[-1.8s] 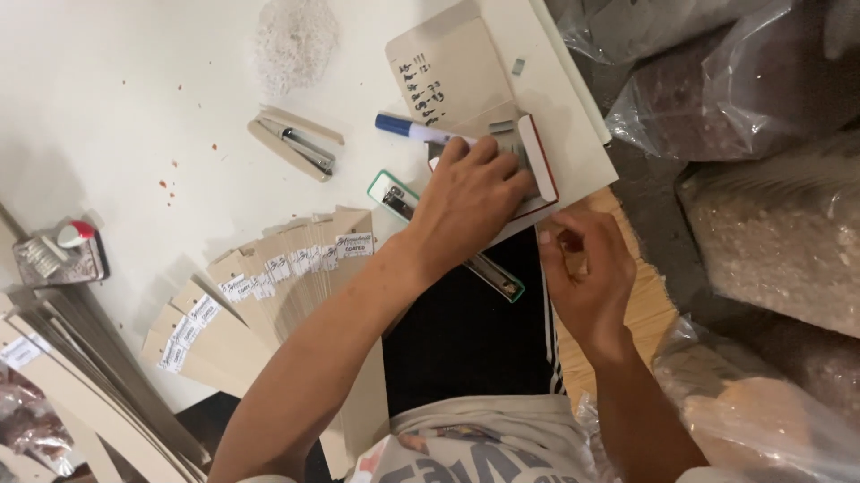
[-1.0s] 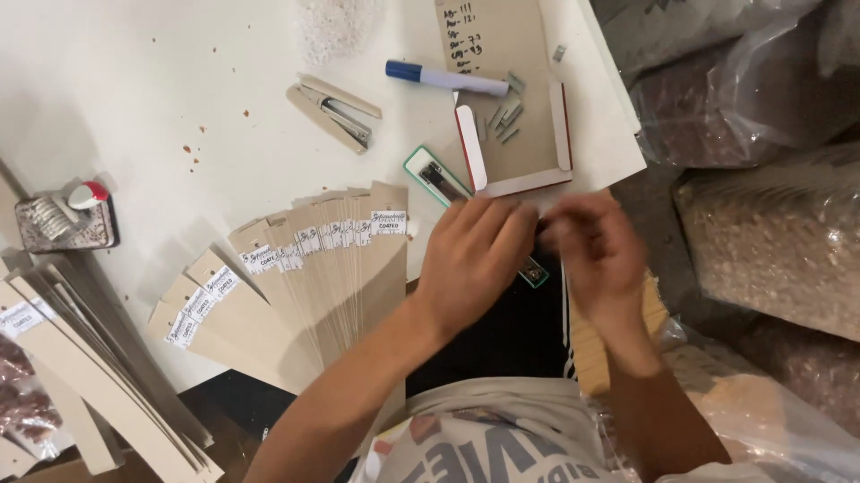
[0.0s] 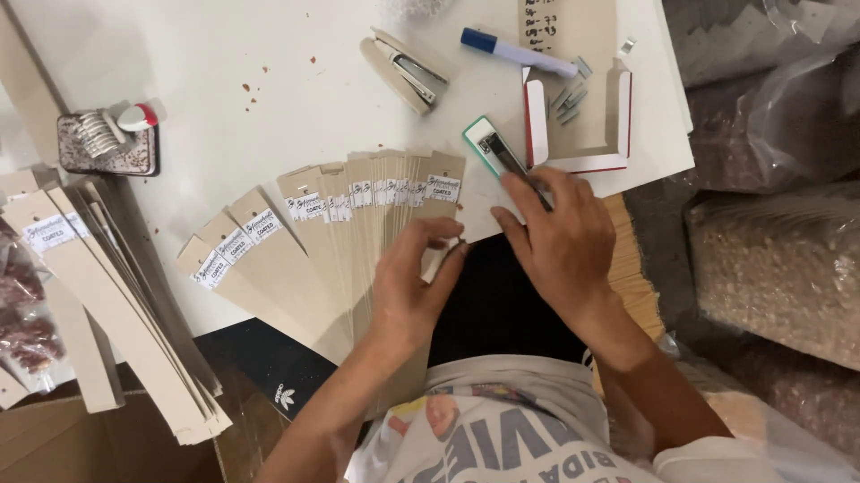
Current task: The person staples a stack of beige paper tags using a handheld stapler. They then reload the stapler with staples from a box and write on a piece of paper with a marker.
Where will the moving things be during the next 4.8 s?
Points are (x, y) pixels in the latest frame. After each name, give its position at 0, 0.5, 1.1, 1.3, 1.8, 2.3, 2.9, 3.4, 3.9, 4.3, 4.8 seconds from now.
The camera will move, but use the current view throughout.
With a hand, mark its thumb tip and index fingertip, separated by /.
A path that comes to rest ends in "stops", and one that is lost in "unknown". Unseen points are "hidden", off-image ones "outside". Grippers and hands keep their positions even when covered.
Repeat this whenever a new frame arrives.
green and white stapler: (517, 172) (518, 204) stops
left hand: (465, 248)/(458, 231) (461, 226)/(466, 220) (470, 211)/(482, 203) (488, 201)/(500, 199) (495, 196)/(503, 199) (504, 192)/(503, 198) (499, 195)/(505, 191) (500, 194)/(504, 186) (502, 192)/(505, 187) (502, 181)/(504, 178) (501, 187)/(501, 184)
right hand: (498, 213)/(503, 183) (538, 221)/(520, 197) (525, 230)/(503, 199) (525, 223)/(519, 209) (530, 222)/(530, 212) (528, 221)/(532, 211) stops

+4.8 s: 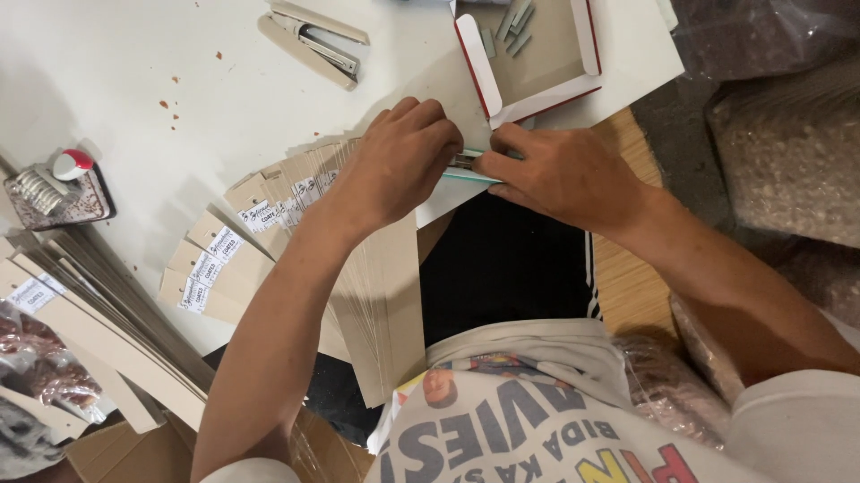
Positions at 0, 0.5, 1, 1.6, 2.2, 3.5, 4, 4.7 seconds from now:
green and white stapler: (474, 166) (474, 167) (485, 184) (505, 157) (497, 189) (502, 212) (498, 213) (498, 203)
left hand: (452, 154)/(452, 150) (454, 167)/(458, 157) (390, 58)/(448, 66) (406, 119)/(401, 90) (407, 120)/(414, 116) (460, 232)/(479, 224) (456, 217)/(476, 210) (458, 216)/(469, 211)
right hand: (492, 184)/(494, 170) (492, 186)/(492, 167) (477, 195)/(462, 164) (517, 194)/(529, 152) (508, 223)/(512, 183) (507, 239)/(520, 185) (501, 249)/(527, 188) (502, 229)/(523, 179)

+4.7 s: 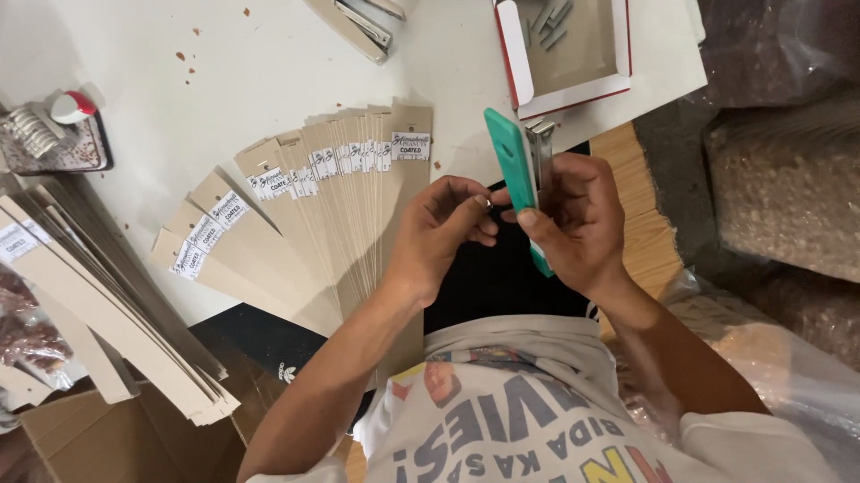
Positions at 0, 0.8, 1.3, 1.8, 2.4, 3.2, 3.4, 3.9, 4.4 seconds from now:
green and white stapler: (524, 188) (534, 194) (540, 203) (532, 195) (525, 195) (537, 199) (530, 201) (526, 202) (525, 211)
left hand: (480, 199)/(489, 196) (480, 208)/(498, 205) (477, 202)/(496, 198) (485, 214)/(503, 192) (459, 157)/(475, 140) (465, 150)/(480, 139) (470, 150)/(478, 148) (510, 187)/(506, 191) (513, 210)/(516, 204)
right hand: (525, 214)/(551, 166) (533, 221)/(558, 172) (533, 234)/(568, 181) (529, 219)/(561, 176) (536, 216)/(542, 189) (552, 223)/(549, 193) (543, 222)/(541, 191) (539, 222)/(540, 205) (525, 226)/(538, 217)

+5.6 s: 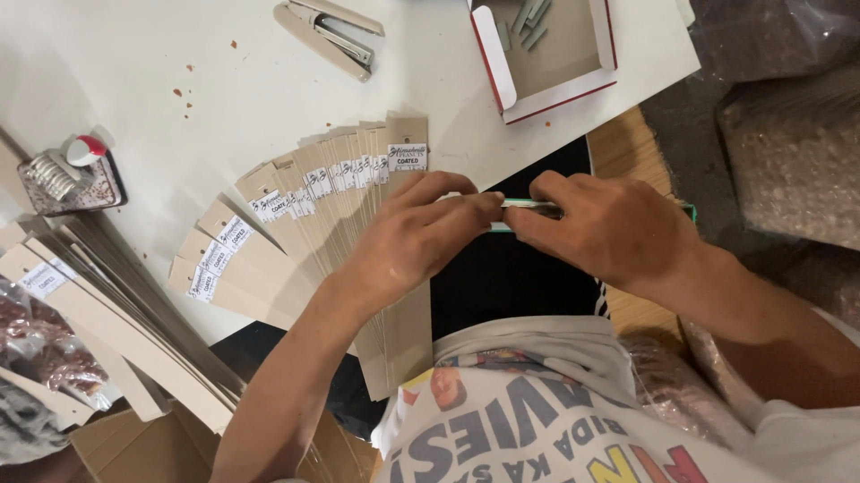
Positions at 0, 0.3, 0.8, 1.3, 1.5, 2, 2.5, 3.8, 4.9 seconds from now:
green and white stapler: (527, 215) (526, 216) (523, 217) (528, 212) (553, 210) (587, 201) (603, 203) (455, 315) (383, 341)
left hand: (492, 223)/(498, 214) (492, 226)/(498, 213) (496, 226)/(504, 219) (507, 178)/(511, 162) outside outside (558, 315)/(564, 317) (399, 358)/(407, 346) (344, 388)/(328, 365)
right hand: (519, 225)/(533, 221) (518, 228)/(529, 222) (525, 230)/(534, 223) (547, 220)/(550, 217) (578, 225)/(572, 208) (606, 223)/(611, 201) (614, 223)/(624, 208) (492, 293)/(484, 318) (441, 300)/(404, 329)

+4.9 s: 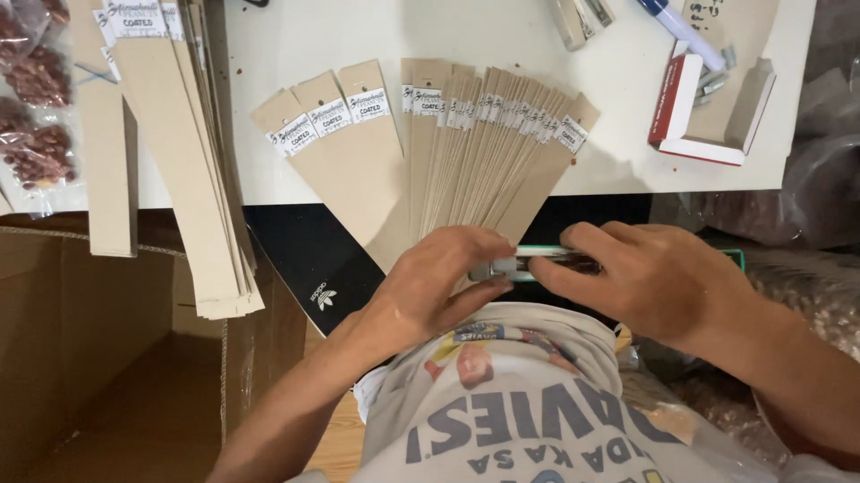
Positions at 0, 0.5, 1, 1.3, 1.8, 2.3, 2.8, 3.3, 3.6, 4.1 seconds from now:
green and white stapler: (548, 263) (522, 285) (541, 183) (514, 140) outside (312, 39) (295, 37) (279, 66) (245, 66) (250, 75)
fanned stack of beige paper tags: (437, 174) (437, 174) (437, 174) (432, 180) (433, 181) (431, 197) (427, 199) (433, 201) (435, 201) (433, 208)
left hand: (508, 287)/(511, 257) (504, 326)/(514, 325) (364, 230)/(291, 211) (364, 200)/(284, 189) (367, 201)/(371, 182) (368, 206)/(363, 184) (356, 205)/(357, 196) (372, 203)/(365, 194) (373, 199)/(371, 202) (377, 201)/(375, 207)
right hand: (591, 255)/(554, 264) (543, 275)/(519, 267) (547, 171)/(519, 159) (513, 111)/(499, 122) outside outside outside outside outside/(255, 42) outside/(238, 16)

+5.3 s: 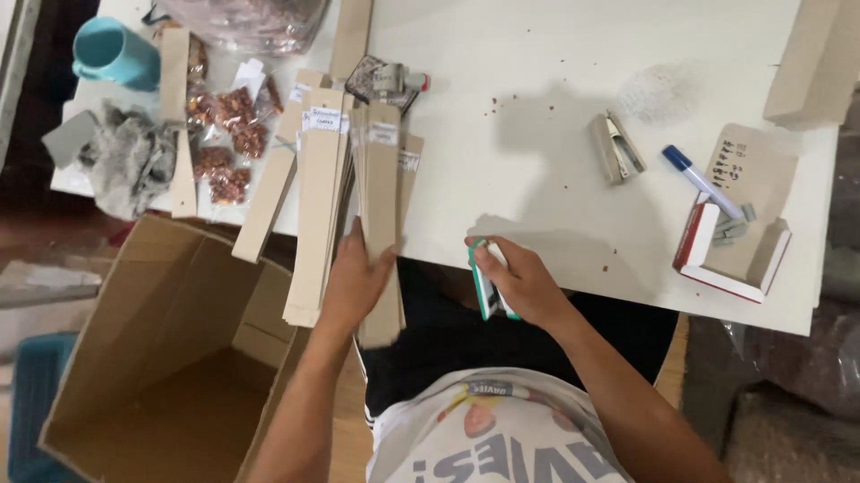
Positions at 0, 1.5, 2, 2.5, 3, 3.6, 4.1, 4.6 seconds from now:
green and white stapler: (490, 279) (644, 273) (842, 156) (815, 154) stops
white and blue marker: (703, 184) (703, 184) (703, 184) (703, 184) (705, 230) (767, 244) (817, 201) (796, 199)
left hand: (400, 252)/(363, 219) (533, 280)/(542, 256) (567, 249)/(570, 225) (563, 251)/(569, 225) (636, 239)/(658, 186) (702, 247)/(701, 227) (690, 253)/(723, 217) (692, 258)/(723, 221)
right hand: (477, 253)/(469, 247) (624, 270)/(641, 245) (811, 159)/(835, 154) (773, 172)/(780, 163) (755, 248)/(760, 228) (761, 210)/(754, 233) (802, 169)/(796, 178) (782, 169)/(784, 188)

